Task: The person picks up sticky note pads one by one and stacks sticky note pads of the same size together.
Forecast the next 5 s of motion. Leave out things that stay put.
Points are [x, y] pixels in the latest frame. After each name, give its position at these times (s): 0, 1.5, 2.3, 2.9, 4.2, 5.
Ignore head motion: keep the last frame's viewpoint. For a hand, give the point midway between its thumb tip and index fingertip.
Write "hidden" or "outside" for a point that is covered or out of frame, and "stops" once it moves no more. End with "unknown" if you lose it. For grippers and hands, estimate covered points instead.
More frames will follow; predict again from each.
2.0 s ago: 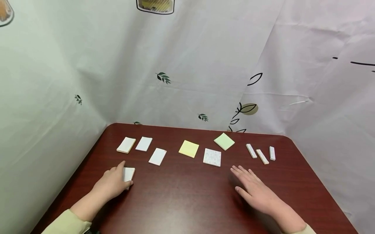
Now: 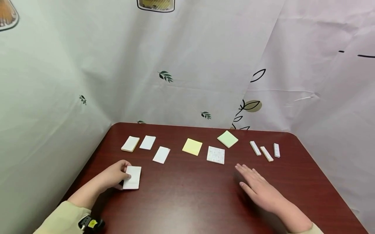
pink sticky note pad with white back: [132, 177] [167, 178] [168, 178] [170, 177] [171, 170] [175, 179]
left hand: [125, 175] [161, 176] [166, 176] [168, 183] [166, 172] [174, 175]

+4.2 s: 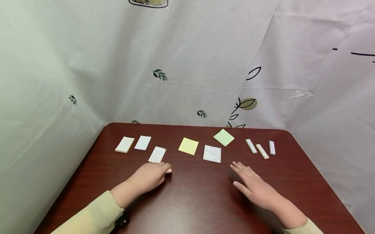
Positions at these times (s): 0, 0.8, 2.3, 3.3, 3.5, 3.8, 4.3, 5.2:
pink sticky note pad with white back: [168, 171] [171, 180] stops
left hand: [162, 174] [170, 175] [169, 176] [162, 170] [157, 167] [153, 167] [151, 169] unknown
right hand: [230, 176] [231, 175] [230, 172] [231, 169] [231, 168] [231, 169] [220, 173] [172, 179]

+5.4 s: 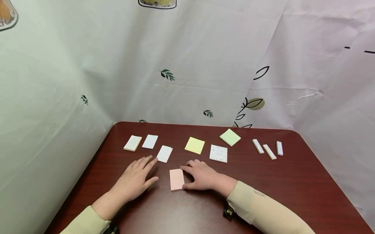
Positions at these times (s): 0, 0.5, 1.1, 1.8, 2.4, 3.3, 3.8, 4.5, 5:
pink sticky note pad with white back: [165, 154] [165, 154] [165, 154] [169, 152] [168, 150] [159, 161] [159, 174] [159, 177] [161, 177]

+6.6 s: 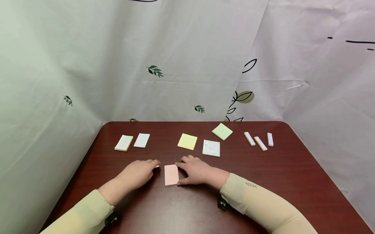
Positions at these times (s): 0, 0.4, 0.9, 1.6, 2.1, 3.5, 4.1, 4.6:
pink sticky note pad with white back: [157, 166] [153, 168] [153, 179] [153, 177] [153, 177] [164, 173] [168, 174] [169, 174]
left hand: [151, 170] [149, 165] [151, 176] [151, 170] [150, 176] [159, 169] [164, 173] [165, 173]

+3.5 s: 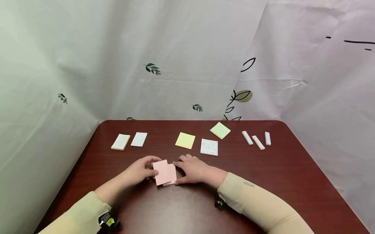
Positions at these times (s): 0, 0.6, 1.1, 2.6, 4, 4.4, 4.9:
left hand: [157, 169] [162, 172] [162, 173] [166, 172] [162, 170] [153, 167] [148, 161]

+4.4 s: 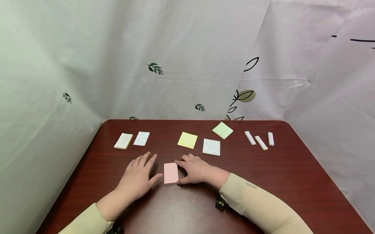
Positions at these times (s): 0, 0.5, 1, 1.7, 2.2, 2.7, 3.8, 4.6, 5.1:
pale blue-white sticky note pad: [141, 138] [141, 138] [141, 138] [146, 136] [147, 136] [147, 140] [150, 165] [152, 171] [156, 170]
left hand: [155, 166] [150, 160] [144, 144] [140, 138] [140, 137] [142, 140] [145, 169] [148, 174] [149, 174]

